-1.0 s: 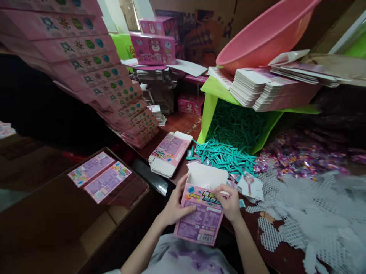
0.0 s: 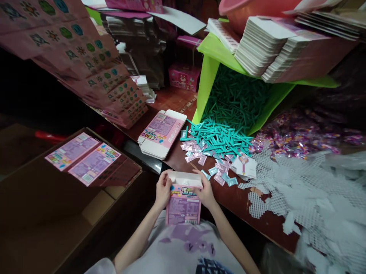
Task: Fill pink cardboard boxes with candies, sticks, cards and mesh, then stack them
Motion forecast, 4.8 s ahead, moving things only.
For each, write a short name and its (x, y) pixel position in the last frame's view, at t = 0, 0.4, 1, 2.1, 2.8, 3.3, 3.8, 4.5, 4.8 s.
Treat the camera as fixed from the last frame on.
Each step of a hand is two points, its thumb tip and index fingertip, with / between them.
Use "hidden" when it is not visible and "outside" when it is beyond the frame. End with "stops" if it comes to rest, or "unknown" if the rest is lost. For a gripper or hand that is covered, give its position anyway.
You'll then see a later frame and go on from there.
pink cardboard box: (184, 202) (201, 197) (198, 206) (198, 209) (190, 158) (143, 125) stops
pink cardboard box: (162, 131) (162, 131) (162, 131) (162, 131) (170, 137) (175, 144) (174, 145) (177, 144) (178, 140)
left hand: (171, 176)/(172, 173) (174, 199)/(171, 178) (190, 176)/(193, 178) (192, 185)/(194, 183) (158, 137)/(156, 140) (161, 144)/(159, 139) (161, 138)/(157, 136) (161, 143)/(160, 140) (155, 139)/(155, 138)
right hand: (193, 184)/(192, 174) (229, 211)/(222, 184) (212, 180)/(208, 180) (208, 190)/(209, 185) (194, 168)/(200, 149) (148, 149)/(149, 138) (185, 150)/(190, 144) unknown

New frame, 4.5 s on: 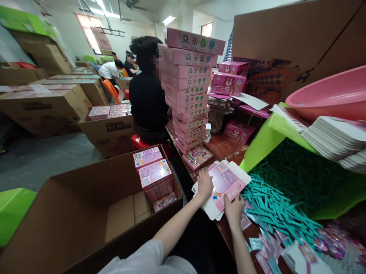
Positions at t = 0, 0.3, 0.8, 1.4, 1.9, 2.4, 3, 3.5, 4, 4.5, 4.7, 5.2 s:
pink cardboard box: (224, 185) (231, 183) (253, 222) outside outside outside outside outside outside outside outside outside
white card with pink print: (306, 260) (306, 260) (306, 260) (306, 260) (306, 260) (306, 260) (306, 260) (317, 265) outside hidden hidden hidden
left hand: (211, 177)/(210, 174) (214, 173)/(212, 171) (231, 202)/(232, 200) (273, 248)/(271, 251) (265, 250)/(257, 246) (267, 256)/(263, 251) outside outside outside outside (246, 243)/(255, 236) (261, 213)/(257, 209)

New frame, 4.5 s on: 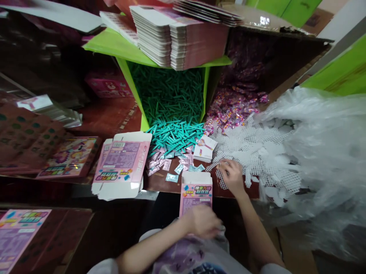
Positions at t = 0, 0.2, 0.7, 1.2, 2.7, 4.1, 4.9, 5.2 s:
pink cardboard box: (196, 195) (197, 203) (197, 203) (197, 203) (197, 203) (198, 207) (198, 210) (198, 213)
white plastic mesh piece: hidden (243, 155) (241, 150) (226, 108) (230, 161) (196, 173) hidden hidden
bag of colorful candies: hidden hidden hidden (231, 110) (222, 156) (195, 167) (194, 178) hidden
teal stick and small sachet: hidden hidden (166, 151) (165, 148) (195, 169) hidden hidden hidden
left hand: (211, 226)/(211, 219) (170, 184)/(172, 174) (169, 154)/(167, 153) (161, 152)/(165, 148) (194, 173)/(192, 170) (194, 173)/(189, 155) (197, 182)/(194, 180) (195, 189)/(188, 176)
right hand: (220, 169)/(220, 161) (234, 163)/(233, 157) (233, 153)/(235, 150) (227, 115)/(232, 110) (226, 162)/(228, 162) (210, 171)/(209, 172) (200, 179)/(198, 175) (193, 184)/(195, 188)

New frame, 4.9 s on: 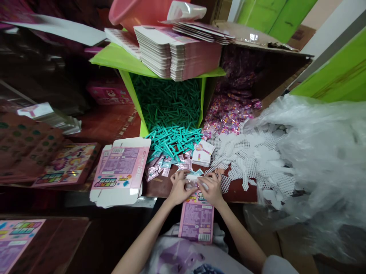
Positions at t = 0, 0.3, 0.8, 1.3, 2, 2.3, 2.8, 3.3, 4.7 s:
pink cardboard box: (197, 215) (198, 219) (196, 212) (194, 213) (194, 219) (166, 202) (61, 167) stops
pink cardboard box: (121, 169) (121, 169) (121, 169) (121, 169) (121, 169) (121, 169) (121, 169) (124, 171) (181, 207)
left hand: (196, 187)/(193, 185) (194, 194)/(187, 181) (184, 191)/(186, 200) (187, 187)/(186, 181) (194, 202)/(192, 201) (152, 215)/(156, 194) (69, 187)/(62, 176) (134, 180)/(130, 174) (168, 181)/(168, 169)
right hand: (199, 184)/(197, 180) (192, 189)/(194, 193) (212, 186)/(209, 181) (204, 184)/(204, 182) (203, 200)/(209, 202) (218, 185)/(209, 175) (193, 191)/(188, 189) (153, 188)/(156, 178) (193, 176)/(192, 172)

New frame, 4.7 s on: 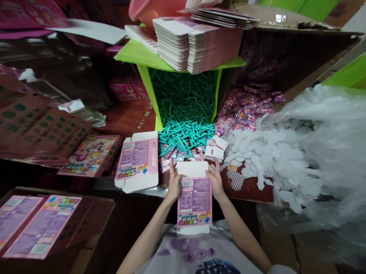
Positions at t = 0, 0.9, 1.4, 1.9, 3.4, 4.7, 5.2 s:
pink cardboard box: (194, 199) (197, 208) (179, 201) (204, 199) (205, 203) stops
teal stick and small sachet: hidden hidden hidden hidden (172, 149) (201, 181) (196, 175)
white plastic mesh piece: hidden hidden hidden hidden (267, 164) (247, 119) (260, 110)
left hand: (182, 173)/(182, 163) (186, 186)/(185, 194) (229, 218)/(227, 208) (227, 230)/(224, 233) (179, 150)/(180, 148) (202, 189)/(206, 185) (196, 178)/(198, 178)
right hand: (207, 171)/(205, 167) (202, 179)/(201, 188) (218, 147)/(224, 138) (229, 143)/(228, 145) (260, 168)/(263, 161) (246, 126)/(256, 120) (262, 117)/(265, 113)

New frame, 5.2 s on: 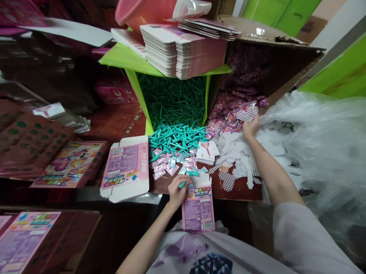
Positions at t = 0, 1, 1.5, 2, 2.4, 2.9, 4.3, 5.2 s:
pink cardboard box: (198, 205) (198, 205) (198, 205) (198, 205) (197, 208) (197, 208) (199, 217) (54, 170)
teal stick and small sachet: (188, 179) (192, 166) (186, 163) hidden hidden hidden hidden hidden
white plastic mesh piece: (247, 113) (249, 134) (197, 165) (189, 176) hidden hidden hidden hidden
bag of colorful candies: (236, 116) (240, 119) (190, 161) (184, 168) hidden hidden hidden hidden
left hand: (188, 181)/(190, 182) (200, 162)/(198, 162) (189, 163)/(188, 157) (178, 166)/(177, 160) (194, 186)/(195, 184) (185, 189)/(182, 178) (195, 200)/(196, 197) (83, 193)/(74, 183)
right hand: (249, 120)/(252, 116) (238, 131)/(247, 127) (199, 169)/(199, 167) (198, 175)/(193, 176) (209, 173)/(206, 172) (212, 183)/(204, 180) (209, 201)/(207, 197) (188, 192)/(183, 190)

